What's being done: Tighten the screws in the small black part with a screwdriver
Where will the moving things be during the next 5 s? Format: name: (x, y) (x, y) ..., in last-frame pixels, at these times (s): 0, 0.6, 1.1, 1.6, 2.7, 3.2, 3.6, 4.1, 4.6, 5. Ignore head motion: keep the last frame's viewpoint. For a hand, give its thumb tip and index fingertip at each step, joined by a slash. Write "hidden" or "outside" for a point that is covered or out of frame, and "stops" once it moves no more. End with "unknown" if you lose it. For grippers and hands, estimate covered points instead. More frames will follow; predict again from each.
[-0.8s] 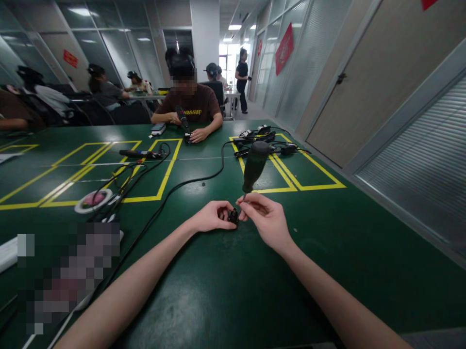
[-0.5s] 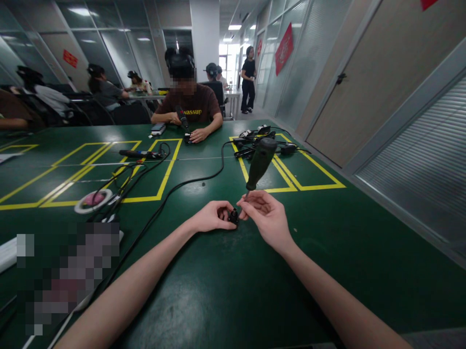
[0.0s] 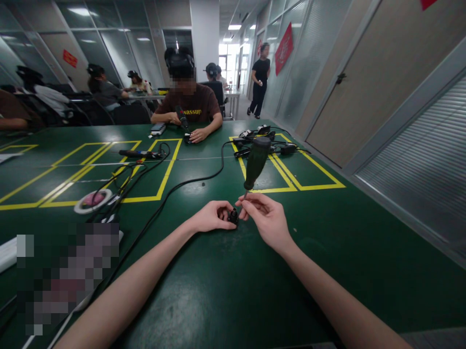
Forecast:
screwdriver with dark green handle: (252, 174) (253, 176) (258, 176) (255, 174) (253, 173) (255, 175) (258, 175) (261, 175) (266, 174) (275, 171)
right hand: (239, 202)/(240, 201) (239, 203)/(243, 202) (241, 201)/(240, 202) (242, 200)/(242, 196) (242, 201)/(243, 199) (242, 202)/(242, 200) (243, 202)/(243, 202) (246, 200)/(243, 201) (250, 199)/(246, 201) (253, 195)/(251, 198)

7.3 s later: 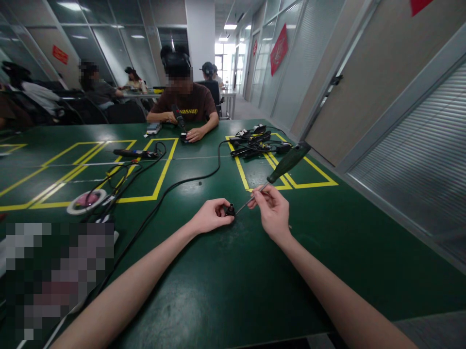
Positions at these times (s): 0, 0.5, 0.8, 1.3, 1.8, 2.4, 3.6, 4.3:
screwdriver with dark green handle: (277, 173) (283, 173) (295, 171) (305, 172) (293, 174) (271, 180) (245, 174) (246, 175)
left hand: (233, 220)/(232, 215) (233, 220)/(232, 216) (234, 225)/(232, 214) (236, 228)/(231, 210) (235, 226)/(234, 213) (237, 227)/(232, 214) stops
right hand: (253, 191)/(254, 195) (257, 191)/(257, 194) (267, 187)/(265, 191) (273, 189)/(269, 191) (265, 192)/(261, 194) (250, 200)/(246, 201) (238, 201)/(233, 199) (238, 201)/(236, 196)

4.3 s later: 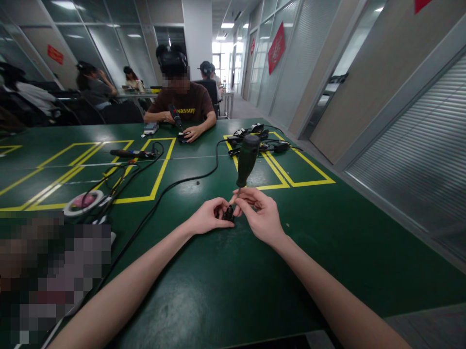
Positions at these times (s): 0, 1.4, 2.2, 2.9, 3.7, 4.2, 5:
left hand: (236, 227)/(228, 214) (245, 173)/(249, 150) (235, 224)/(231, 215) (238, 225)/(233, 221) (234, 228)/(234, 215) stops
right hand: (236, 200)/(233, 195) (232, 199)/(229, 202) (225, 149)/(245, 144) (242, 165)/(250, 159) (226, 149)/(237, 152) (234, 152)/(238, 145) (230, 154)/(234, 144)

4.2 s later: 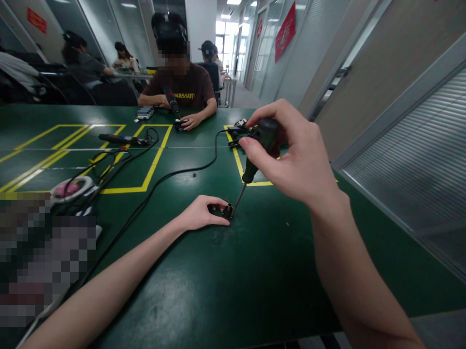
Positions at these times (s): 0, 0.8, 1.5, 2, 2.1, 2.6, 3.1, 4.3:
right hand: (239, 142)/(243, 133) (234, 144)/(239, 131) (245, 151)/(236, 123) (243, 146)/(238, 119) (246, 144)/(237, 120) (244, 145)/(234, 121) (239, 147)/(234, 123) (248, 143)/(236, 116)

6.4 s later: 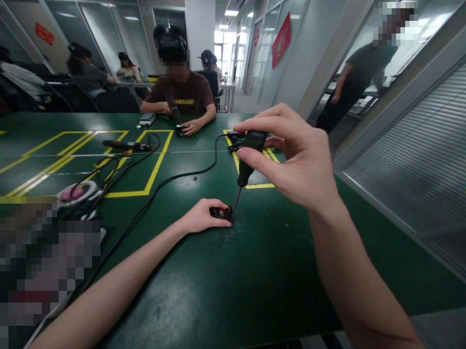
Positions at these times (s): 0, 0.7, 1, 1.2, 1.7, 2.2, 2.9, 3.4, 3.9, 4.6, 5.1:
right hand: (238, 151)/(231, 134) (242, 148)/(232, 134) (238, 150)/(234, 126) (241, 148)/(233, 129) (246, 145)/(231, 129) (246, 146)/(231, 131) (240, 150)/(233, 128) (239, 152)/(231, 131) (235, 153)/(231, 128) (239, 151)/(233, 121) (242, 152)/(231, 127)

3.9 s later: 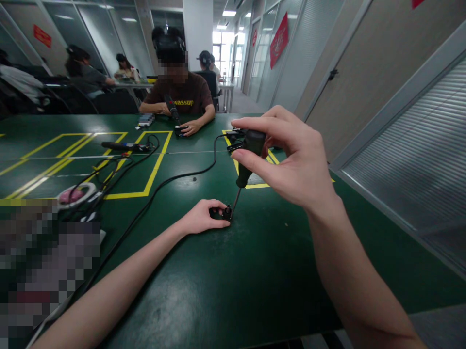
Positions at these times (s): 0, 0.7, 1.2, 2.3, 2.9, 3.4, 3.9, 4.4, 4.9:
right hand: (233, 153)/(228, 128) (236, 151)/(230, 121) (239, 152)/(228, 127) (241, 154)/(232, 129) (237, 152)/(235, 116) (237, 150)/(235, 135) (241, 148)/(230, 134) (246, 146)/(229, 134) (243, 147)/(233, 124)

